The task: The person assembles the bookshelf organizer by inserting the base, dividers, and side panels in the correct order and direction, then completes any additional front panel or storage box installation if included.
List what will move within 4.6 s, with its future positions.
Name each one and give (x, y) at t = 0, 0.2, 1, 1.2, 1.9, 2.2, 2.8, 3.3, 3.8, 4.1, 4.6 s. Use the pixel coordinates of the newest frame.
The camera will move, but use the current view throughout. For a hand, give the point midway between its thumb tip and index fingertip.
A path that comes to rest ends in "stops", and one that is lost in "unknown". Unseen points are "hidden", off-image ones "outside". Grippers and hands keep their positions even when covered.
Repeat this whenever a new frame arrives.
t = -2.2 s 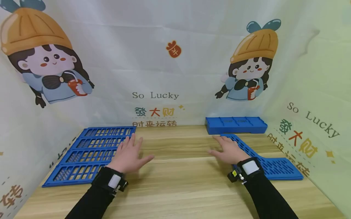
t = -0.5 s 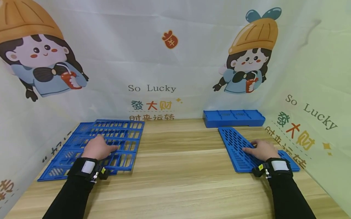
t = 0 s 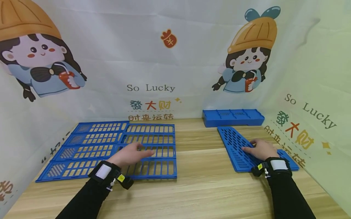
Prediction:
blue slotted base panel: (147, 148) (155, 152) (158, 153) (160, 156) (162, 159) (162, 159) (165, 160) (165, 161) (164, 161) (164, 161) (167, 163)
blue L-shaped perforated divider: (245, 153) (245, 153) (246, 153) (246, 153) (232, 134) (214, 115) (200, 115) (202, 115) (200, 114) (201, 114) (184, 115)
left hand: (146, 145) (156, 151) (153, 160) (154, 163) (157, 167) (158, 166) (159, 169) (158, 169) (153, 166) (153, 166) (155, 169)
right hand: (238, 143) (238, 143) (241, 146) (241, 145) (231, 129) (218, 117) (205, 117) (208, 119) (206, 117) (206, 117) (189, 117)

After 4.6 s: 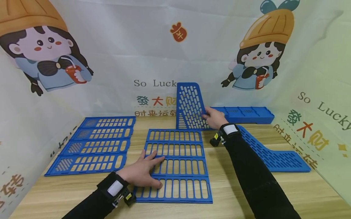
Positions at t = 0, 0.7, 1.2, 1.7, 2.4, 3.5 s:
blue L-shaped perforated divider: (192, 112) (185, 113) (163, 113) (166, 111) stops
blue L-shaped perforated divider: (261, 154) (261, 154) (261, 154) (255, 158) (258, 156) (227, 126)
right hand: (197, 114) (212, 116) (193, 121) (228, 135) (240, 142) (218, 116)

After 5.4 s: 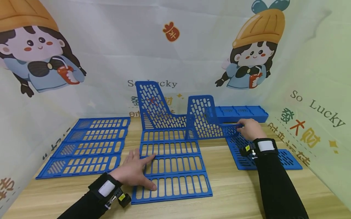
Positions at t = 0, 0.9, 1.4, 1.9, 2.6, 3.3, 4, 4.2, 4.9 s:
blue L-shaped perforated divider: (205, 123) (182, 122) (172, 124) (172, 124) (165, 123) (156, 121) stops
right hand: (228, 126) (210, 127) (204, 129) (204, 135) (198, 130) (190, 129) unknown

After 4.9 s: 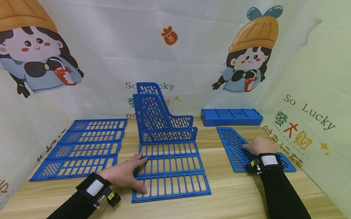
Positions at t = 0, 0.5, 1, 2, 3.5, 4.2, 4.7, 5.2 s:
blue slotted base panel: (169, 160) (170, 160) (170, 160) (170, 160) (171, 160) (171, 159) (171, 155) (172, 151)
blue L-shaped perforated divider: (244, 153) (239, 148) (222, 133) (208, 136) (155, 137) (155, 136) (156, 132) (158, 127)
blue L-shaped perforated divider: hidden hidden (242, 158) (242, 158) (242, 158) (244, 154) (245, 153) (245, 151)
left hand: (146, 168) (145, 169) (143, 169) (138, 166) (137, 167) (152, 179) (156, 177) (155, 170)
right hand: (239, 147) (236, 140) (223, 126) (217, 139) (195, 147) (223, 137) (246, 148) (245, 143)

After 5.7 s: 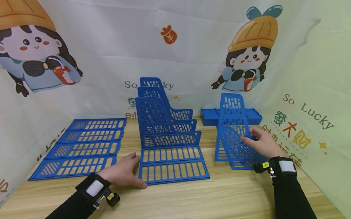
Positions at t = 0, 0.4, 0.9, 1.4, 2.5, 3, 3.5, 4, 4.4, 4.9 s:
blue L-shaped perforated divider: (234, 135) (224, 136) (207, 138) (193, 141) (188, 141) (161, 139) (152, 140) stops
blue L-shaped perforated divider: (243, 163) (243, 163) (243, 163) (243, 163) (243, 163) (243, 163) (243, 163) (242, 151) (243, 157) (229, 148)
right hand: (235, 136) (224, 137) (210, 141) (198, 143) (222, 146) (205, 148) (196, 148) (234, 147) (238, 152) (223, 144)

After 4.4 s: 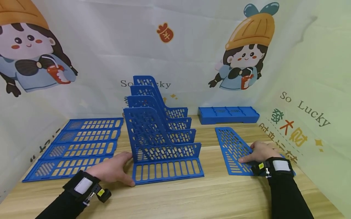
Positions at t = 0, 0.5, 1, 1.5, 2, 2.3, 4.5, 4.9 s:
blue slotted base panel: (166, 153) (166, 154) (166, 154) (165, 154) (166, 154) (165, 155) (184, 149) (198, 135)
blue L-shaped perforated divider: (152, 86) (152, 86) (152, 86) (152, 86) (152, 86) (152, 86) (152, 93) (163, 98)
blue L-shaped perforated divider: (149, 94) (149, 94) (149, 94) (149, 94) (149, 94) (149, 94) (152, 105) (165, 110)
blue L-shaped perforated divider: (148, 105) (148, 105) (148, 105) (148, 105) (148, 105) (148, 105) (151, 117) (166, 123)
blue L-shaped perforated divider: (150, 139) (150, 139) (150, 139) (150, 139) (150, 139) (150, 139) (150, 133) (166, 141)
blue L-shaped perforated divider: (240, 155) (226, 147) (220, 146) (191, 157) (169, 159) (170, 158) (153, 166) (167, 171)
right hand: (236, 150) (221, 143) (216, 142) (197, 161) (206, 162) (212, 165) (206, 142) (221, 122)

